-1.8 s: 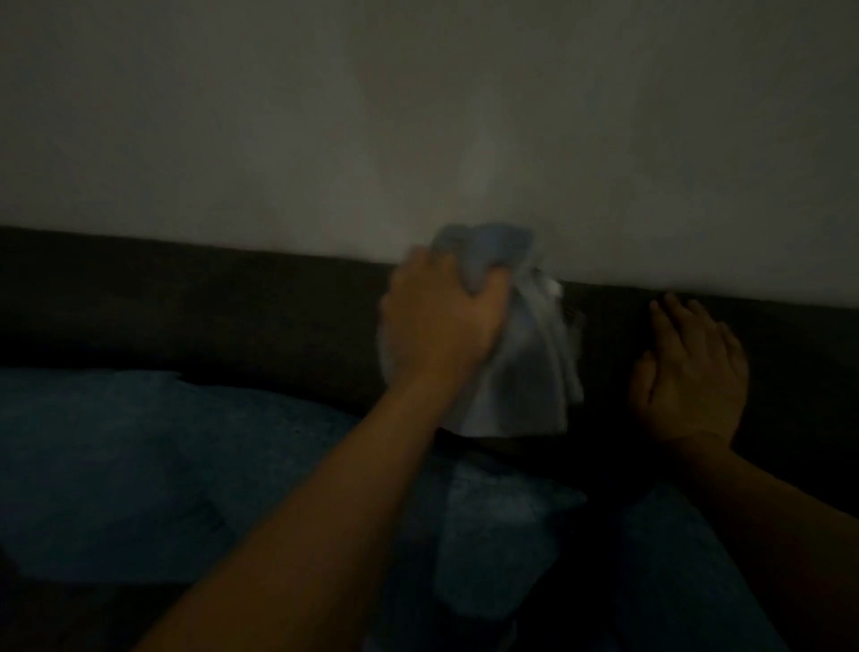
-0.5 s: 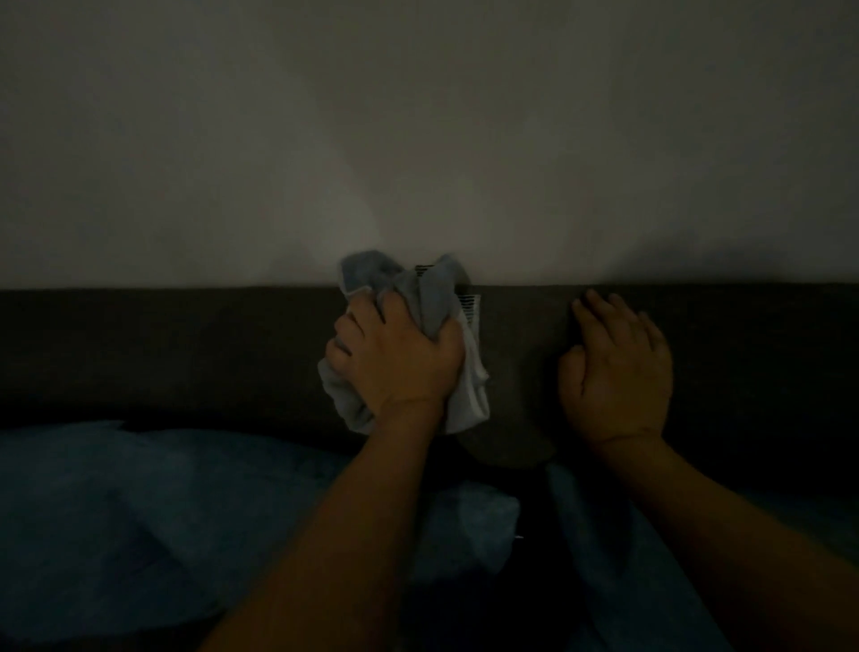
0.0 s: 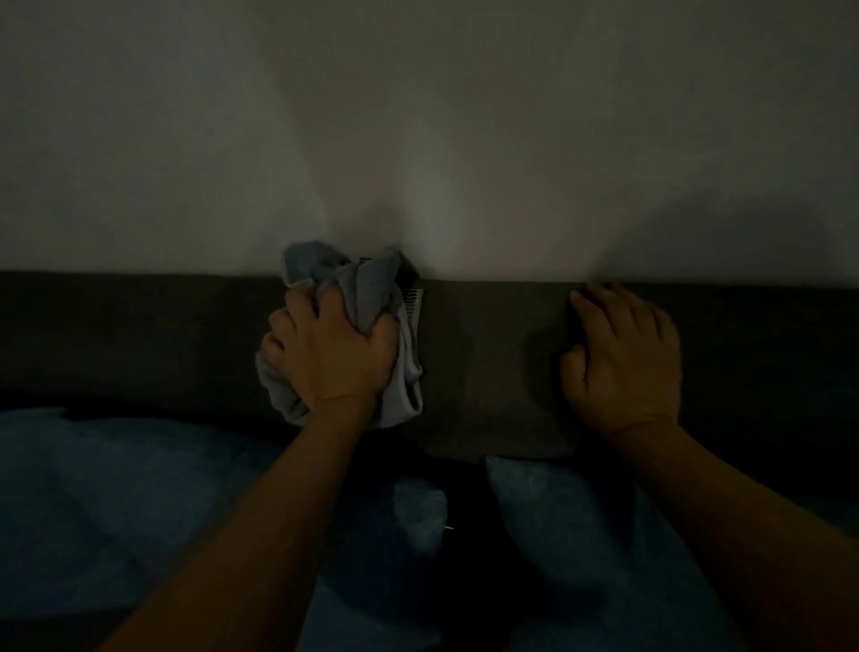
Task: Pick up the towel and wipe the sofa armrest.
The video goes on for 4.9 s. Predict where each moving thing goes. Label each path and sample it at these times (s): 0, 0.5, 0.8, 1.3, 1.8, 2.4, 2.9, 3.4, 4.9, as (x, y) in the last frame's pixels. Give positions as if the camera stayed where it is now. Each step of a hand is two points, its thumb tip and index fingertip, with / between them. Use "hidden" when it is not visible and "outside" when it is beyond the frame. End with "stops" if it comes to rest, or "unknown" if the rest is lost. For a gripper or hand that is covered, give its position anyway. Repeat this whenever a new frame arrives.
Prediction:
light gray towel: (346, 336) (460, 350) (460, 347) (556, 357) (384, 338) (604, 351) (605, 352) (734, 357) outside
left hand: (378, 314)/(334, 300) (502, 346)/(465, 312) (498, 342)/(459, 308) (605, 344)/(552, 311) (386, 299)/(329, 294) (652, 362)/(607, 311) (650, 346)/(602, 304) (777, 335)/(715, 314) outside
right hand: (574, 344)/(583, 299) (579, 344)/(580, 302) (753, 358)/(755, 309) (755, 367)/(754, 313) (758, 369)/(757, 317) (754, 368)/(755, 314) (786, 360)/(766, 318) outside outside

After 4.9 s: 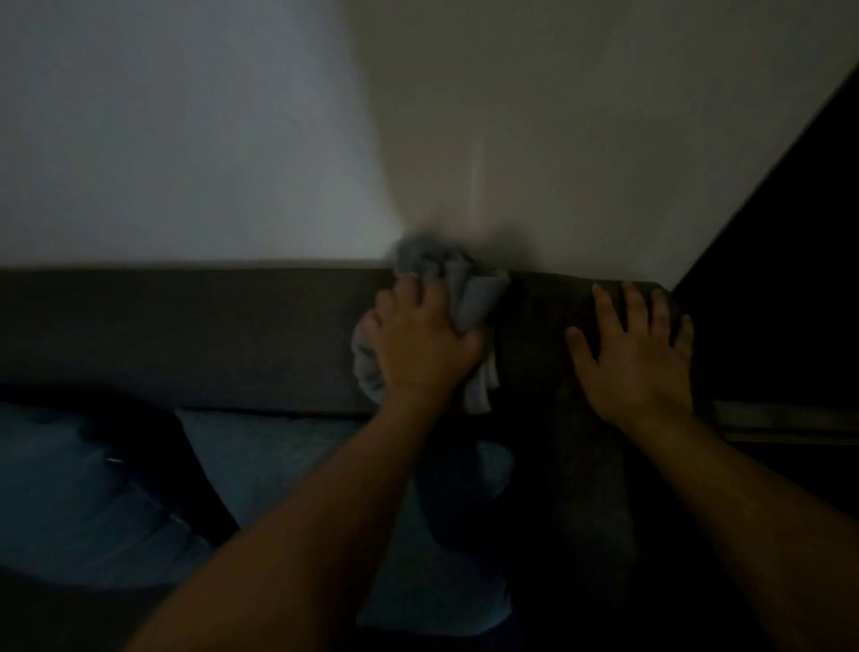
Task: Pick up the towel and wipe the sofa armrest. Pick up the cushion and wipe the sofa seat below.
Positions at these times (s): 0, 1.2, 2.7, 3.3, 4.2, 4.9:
light gray towel: (436, 323) (696, 334) (613, 359) (739, 571) outside outside
left hand: (463, 323)/(431, 296) (727, 302)/(688, 289) (652, 341)/(608, 297) (751, 557)/(683, 460) outside outside
right hand: (574, 329)/(603, 289) (679, 485)/(724, 434) (724, 493)/(756, 449) outside outside/(821, 611) outside

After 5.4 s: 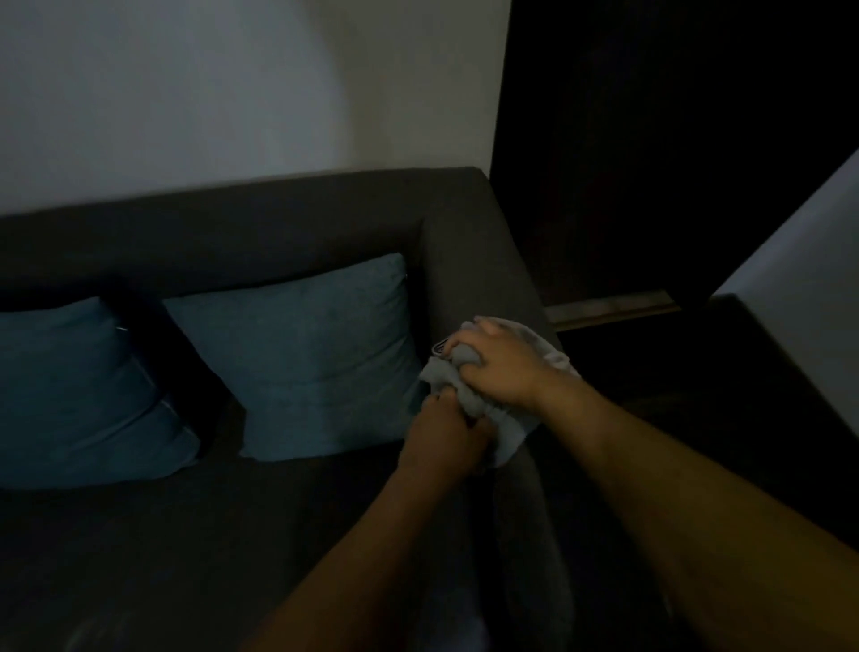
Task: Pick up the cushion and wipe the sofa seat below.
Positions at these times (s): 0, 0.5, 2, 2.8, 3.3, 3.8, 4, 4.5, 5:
light gray towel: (486, 387) (492, 391) (558, 553) (350, 555) (185, 488) (305, 492) (305, 490) (381, 470) (386, 483)
left hand: (483, 413)/(472, 401) (490, 412)/(466, 389) (564, 593)/(520, 553) (313, 567)/(296, 530) (158, 512)/(154, 441) (306, 504)/(295, 476) (306, 494)/(298, 470) (387, 494)/(385, 452) (384, 502)/(392, 459)
right hand: (460, 372)/(442, 355) (476, 368)/(474, 356) (517, 523)/(514, 505) (317, 497)/(336, 480) (183, 484)/(203, 455) (327, 492)/(328, 477) (320, 481)/(322, 464) (403, 452)/(403, 438) (400, 498)/(406, 458)

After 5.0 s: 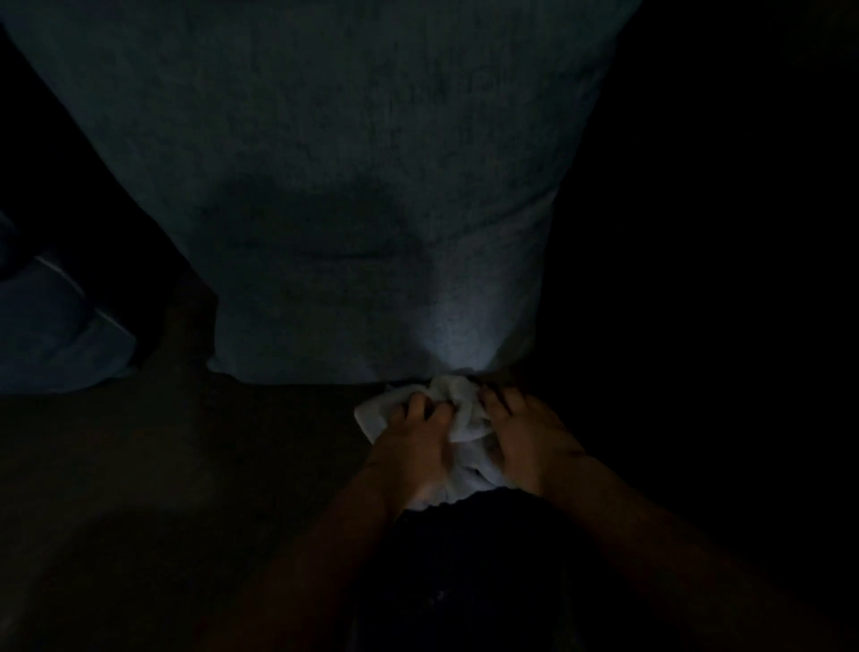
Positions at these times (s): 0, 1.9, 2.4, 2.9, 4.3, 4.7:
light gray towel: (454, 438) hidden (489, 451) outside hidden (313, 430)

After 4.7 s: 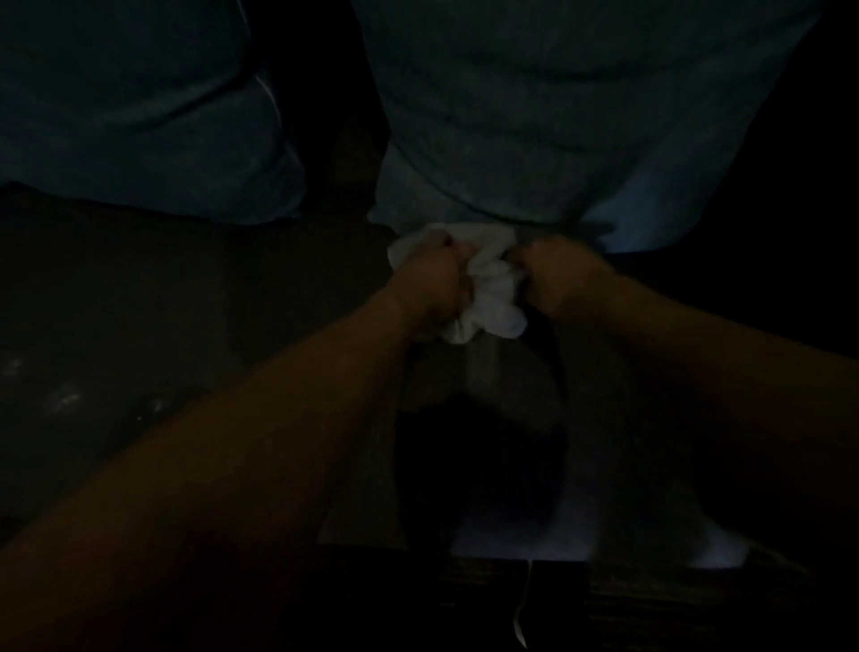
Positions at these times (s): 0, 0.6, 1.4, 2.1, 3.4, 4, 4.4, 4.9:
light gray towel: (472, 280) (471, 289) (470, 391) (401, 441) (375, 257) (375, 541) (362, 456) (414, 301)
left hand: (480, 283)/(472, 257) (468, 299)/(458, 254) (459, 397)/(451, 359) (366, 443)/(351, 409) (355, 250)/(346, 222) (368, 537)/(364, 503) (331, 440)/(314, 408) (406, 302)/(395, 266)
right hand: (511, 284)/(516, 269) (484, 322)/(494, 259) (495, 405)/(493, 389) (418, 452)/(385, 401) (383, 269)/(382, 233) (388, 535)/(393, 521) (369, 451)/(383, 423) (430, 293)/(429, 287)

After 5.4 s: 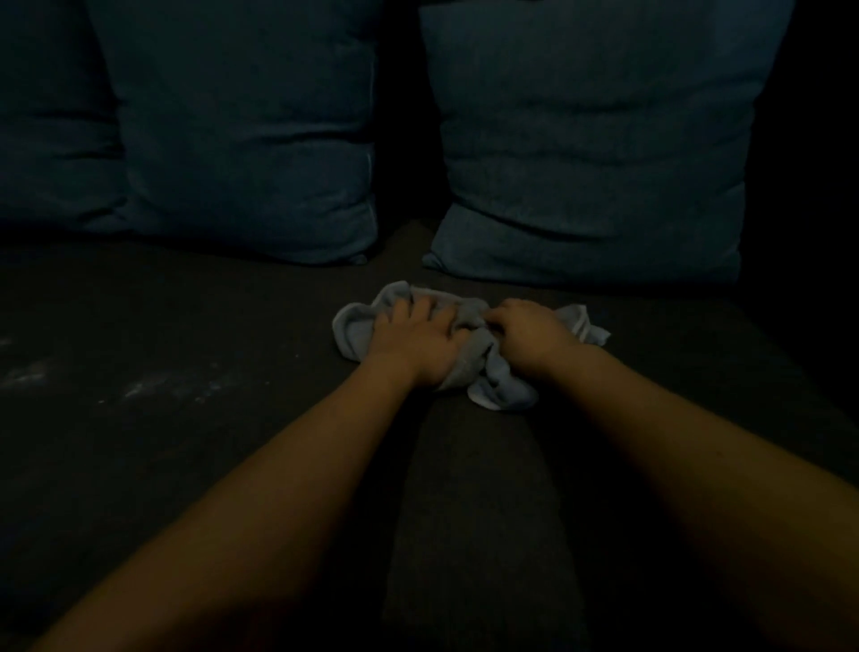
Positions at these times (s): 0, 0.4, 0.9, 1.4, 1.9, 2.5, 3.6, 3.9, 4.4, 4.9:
light gray towel: (467, 344) (477, 609) (499, 322) (455, 340) (511, 61) (443, 44) outside (477, 57) (437, 173) outside
teal square cushion: (593, 134) (593, 134) (593, 134) (593, 134) (593, 134) (600, 138) (701, 266) (660, 278) (615, 290) (628, 298)
left hand: (467, 327)/(450, 301) (461, 584)/(447, 513) (468, 265)/(469, 245) (503, 366)/(453, 299) (481, 32)/(466, 41) (427, 28)/(414, 24) outside (494, 98)/(508, 76) (472, 212)/(474, 188) outside
right hand: (479, 332)/(480, 329) (499, 554)/(494, 555) (515, 264)/(505, 253) (511, 340)/(505, 323) outside (540, 58)/(553, 13) (649, 108)/(614, 160) unknown

